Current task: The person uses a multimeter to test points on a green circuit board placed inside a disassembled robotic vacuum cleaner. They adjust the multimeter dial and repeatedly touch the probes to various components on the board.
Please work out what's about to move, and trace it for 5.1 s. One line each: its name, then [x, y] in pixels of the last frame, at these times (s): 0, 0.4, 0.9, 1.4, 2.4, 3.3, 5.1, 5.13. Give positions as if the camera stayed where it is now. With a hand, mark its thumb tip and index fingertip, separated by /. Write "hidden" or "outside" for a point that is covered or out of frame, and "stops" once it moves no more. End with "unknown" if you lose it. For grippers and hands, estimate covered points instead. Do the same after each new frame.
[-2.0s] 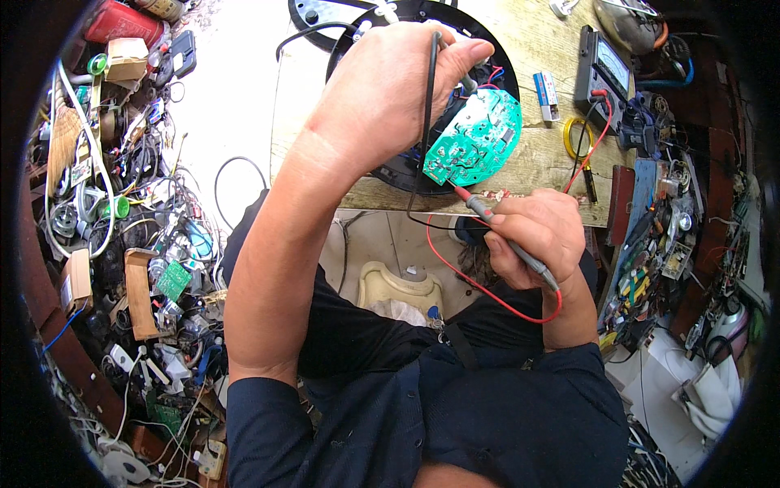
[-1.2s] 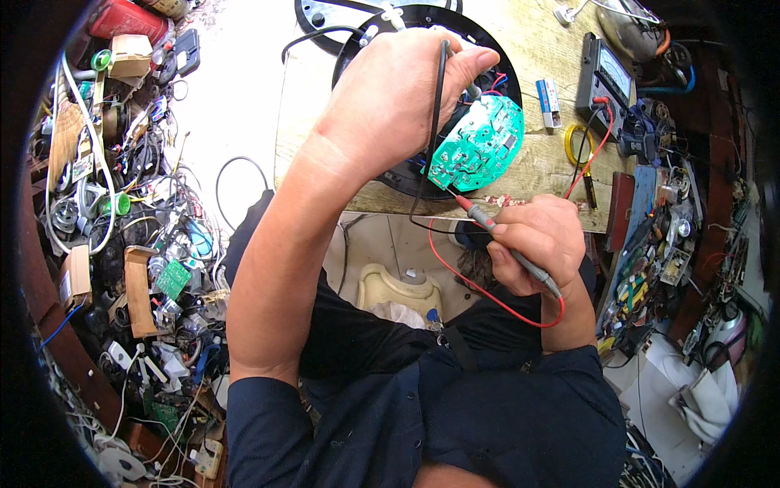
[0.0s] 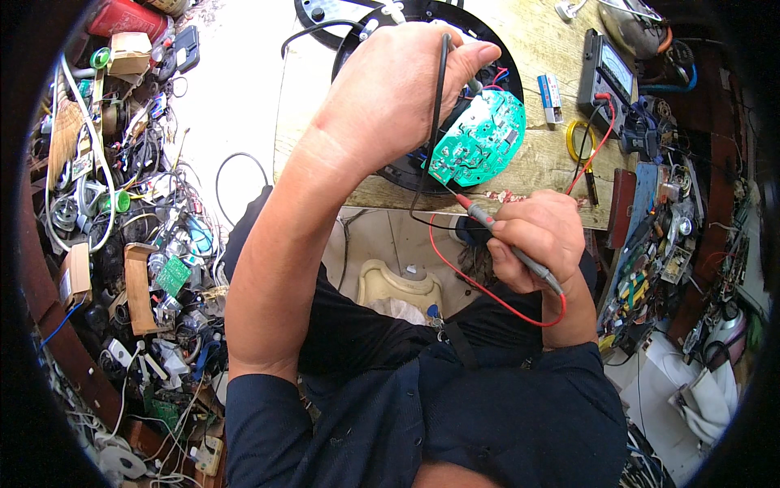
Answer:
grey multimeter probe with red tip and red lead: [502, 233] [501, 231] [498, 236] [497, 237] [498, 233] [497, 237] [486, 226] [486, 226]
right hand: [489, 234]/[500, 225] [488, 232]/[497, 225] [481, 233]/[494, 227] [480, 235]/[492, 227] [485, 233]/[494, 226] [478, 234]/[489, 225] [476, 225]/[479, 213] [477, 225]/[479, 213]

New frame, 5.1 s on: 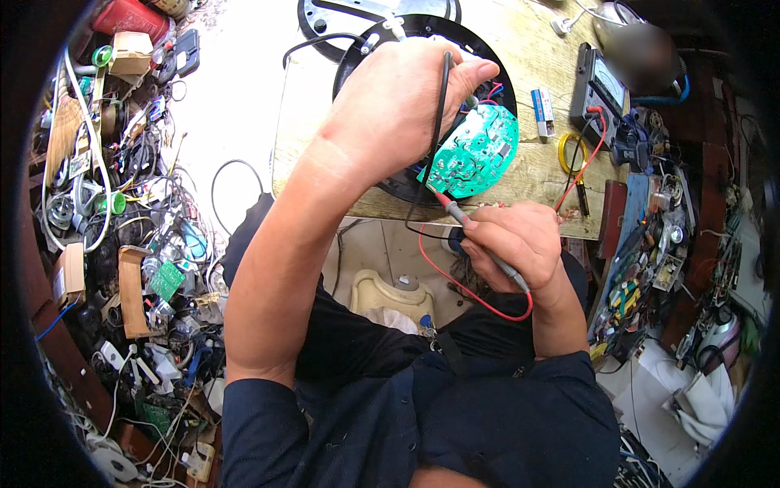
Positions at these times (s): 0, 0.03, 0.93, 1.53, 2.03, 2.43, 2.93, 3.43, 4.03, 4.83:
grey multimeter probe with red tip and red lead: [479, 237] [479, 237] [475, 238] [474, 238] [467, 241] [465, 238] [471, 239] [491, 250] stops
left hand: [487, 73]/[461, 76] [487, 73]/[462, 76] [489, 75]/[462, 86] [483, 76]/[457, 85] [465, 77]/[451, 88] [465, 77]/[450, 87] [486, 76]/[464, 86] [491, 72]/[462, 87] [483, 78]/[465, 83] [471, 77]/[453, 84]
right hand: [470, 236]/[472, 223] [470, 236]/[472, 224] [462, 243]/[468, 225] [459, 241]/[465, 225] [459, 247]/[466, 230] [460, 247]/[462, 226] [463, 240]/[466, 229] [477, 245]/[485, 241] [471, 246]/[483, 236] [468, 253]/[478, 238]

